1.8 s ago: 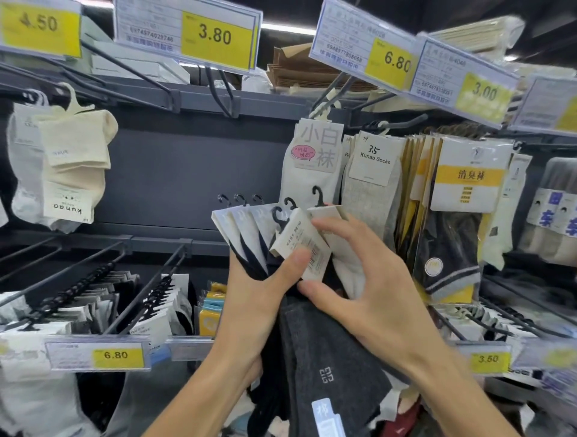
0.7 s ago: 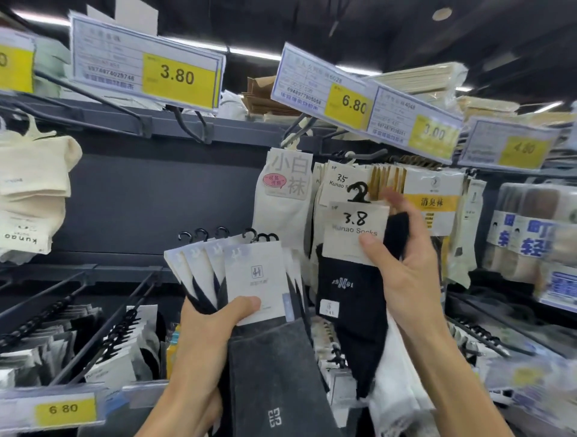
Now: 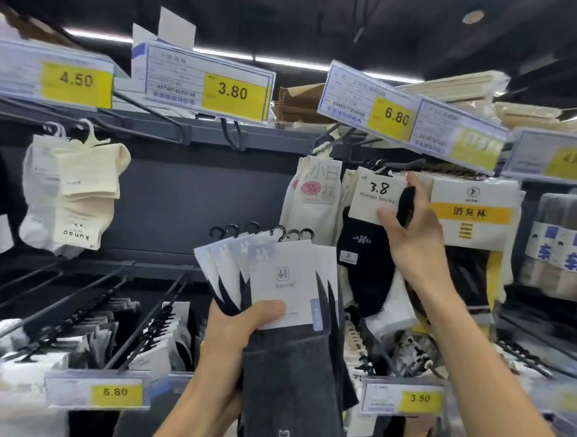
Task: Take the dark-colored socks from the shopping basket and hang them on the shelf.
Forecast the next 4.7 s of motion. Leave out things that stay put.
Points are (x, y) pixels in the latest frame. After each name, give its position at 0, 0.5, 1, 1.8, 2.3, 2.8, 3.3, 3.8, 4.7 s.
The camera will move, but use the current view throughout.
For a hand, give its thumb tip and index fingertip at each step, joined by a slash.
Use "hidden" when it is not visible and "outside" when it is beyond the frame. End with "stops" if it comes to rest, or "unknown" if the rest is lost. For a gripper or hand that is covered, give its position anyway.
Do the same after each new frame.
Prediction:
dark gray socks with white labels: hidden (270, 332) (216, 334) (244, 214) (243, 219) (209, 216) stops
dark gray socks with white logo: (288, 351) hidden hidden (82, 353) (90, 342) (116, 337) (223, 271) (237, 225) hidden
bunch of black socks with white labels: (233, 302) (211, 314) (149, 330) (39, 316) (61, 314) (87, 327) (101, 321) (116, 331) (213, 252)
left hand: (289, 322)/(278, 279) (245, 318)/(250, 268) (148, 282)/(164, 247) (44, 281)/(65, 240) (53, 271)/(86, 239) (55, 274)/(108, 248) (65, 259)/(89, 240) (80, 269)/(100, 250) (96, 291)/(129, 250)
right hand: (380, 206)/(410, 170) (257, 310)/(271, 254) (196, 297)/(219, 244) (250, 186)/(252, 157) (243, 191)/(256, 163) (114, 271)/(129, 240) (223, 203)/(229, 190) (231, 175)/(248, 155) (224, 196)/(228, 181)

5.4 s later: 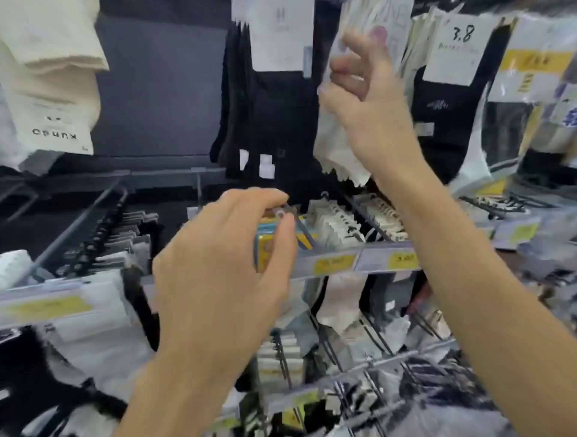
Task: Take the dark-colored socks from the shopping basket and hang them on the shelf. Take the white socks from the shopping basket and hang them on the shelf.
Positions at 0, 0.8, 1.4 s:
left hand: (287, 213)/(287, 199) outside outside
right hand: (319, 84)/(339, 43) outside outside

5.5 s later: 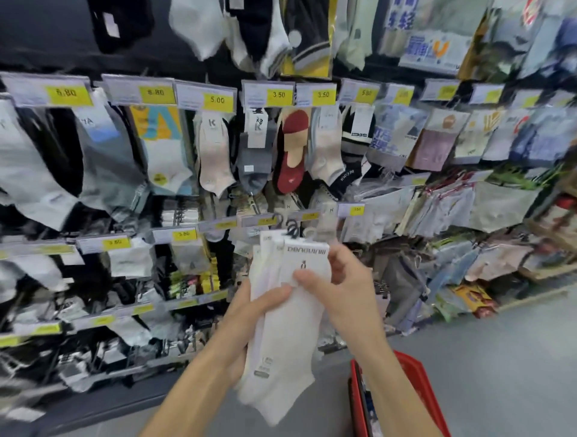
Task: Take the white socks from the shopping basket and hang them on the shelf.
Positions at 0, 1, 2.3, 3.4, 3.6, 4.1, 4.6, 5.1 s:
white Penguin ankle socks: hidden (442, 53) (383, 8) outside outside outside hidden hidden
cream Penguin ankle socks: hidden hidden (400, 41) (409, 35) (396, 15) (379, 18) outside outside
bluish white Penguin ankle socks: hidden hidden (410, 70) (391, 49) (390, 50) (387, 52) (392, 59) (395, 54)
bunch of off-white Penguin socks: hidden (380, 73) (372, 10) (375, 45) (373, 45) (372, 48) (371, 57) (369, 55)

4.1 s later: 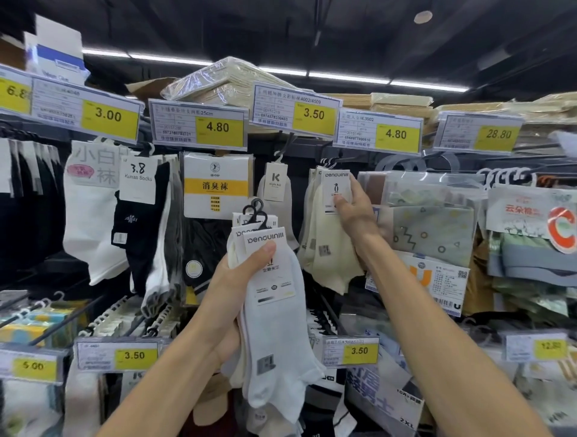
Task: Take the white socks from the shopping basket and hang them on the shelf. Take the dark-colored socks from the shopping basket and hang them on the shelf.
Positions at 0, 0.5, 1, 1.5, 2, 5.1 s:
cream Penguin ankle socks: (334, 230) (331, 208) (331, 208) (331, 208) (331, 208) hidden
bluish white Penguin ankle socks: (275, 324) (298, 325) (305, 315) (340, 252) (332, 236) hidden
bunch of off-white Penguin socks: (243, 320) (258, 323) (261, 316) (266, 314) (284, 327) hidden
left hand: (278, 248)/(280, 238) (267, 242)/(296, 242) (281, 243)/(285, 230) (275, 252)/(282, 241) (289, 266)/(293, 251) outside
right hand: (337, 199)/(346, 178) (293, 253)/(291, 238) (309, 239)/(297, 232) (362, 196)/(357, 184) (342, 189)/(349, 168) outside

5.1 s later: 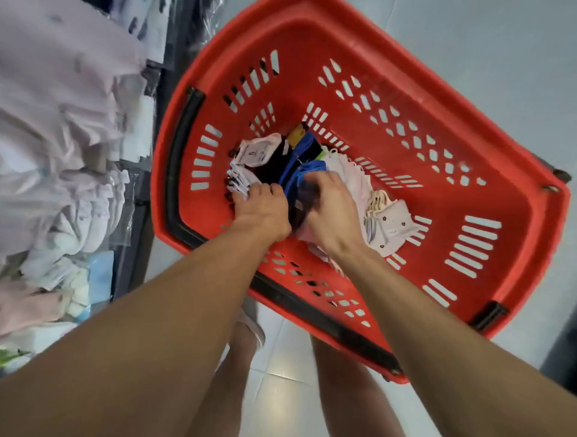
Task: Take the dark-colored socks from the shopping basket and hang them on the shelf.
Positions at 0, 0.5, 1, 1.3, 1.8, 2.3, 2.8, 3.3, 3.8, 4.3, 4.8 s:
pale pink Penguin ankle socks: (260, 150) (260, 150) (260, 150) (260, 150) (264, 146) (261, 149) (265, 130) hidden hidden hidden hidden
bunch of black, blue and gray socks: (284, 180) (284, 180) (284, 180) (284, 180) (287, 172) (288, 171) (321, 143) hidden hidden hidden hidden
right hand: (313, 211)/(303, 184) (243, 211)/(251, 166) (244, 214)/(252, 143) (256, 224)/(249, 138) (252, 204)/(245, 153) (247, 198)/(243, 158) (310, 168)/(314, 106) unknown

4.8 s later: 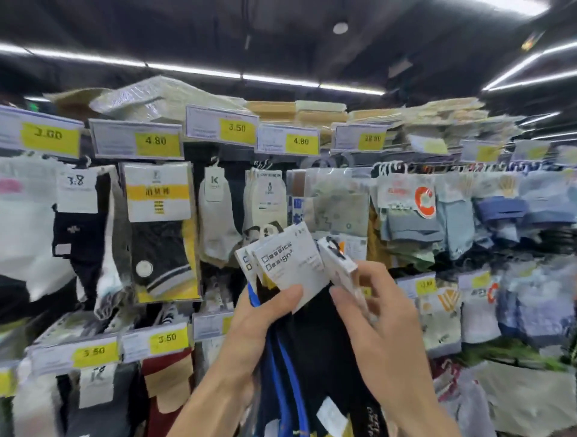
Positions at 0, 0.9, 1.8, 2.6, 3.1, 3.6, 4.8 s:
pale pink Penguin ankle socks: (347, 279) (282, 229) hidden hidden hidden hidden hidden
black and blue socks with yellow trim: (320, 347) (256, 291) outside outside outside outside outside
bunch of black, blue and gray socks: (279, 356) (219, 310) outside outside outside outside outside
left hand: (309, 295)/(302, 267) (235, 256)/(237, 247) (9, 272)/(22, 256) outside outside outside outside
right hand: (328, 289)/(330, 274) (273, 194)/(280, 169) outside outside outside outside outside

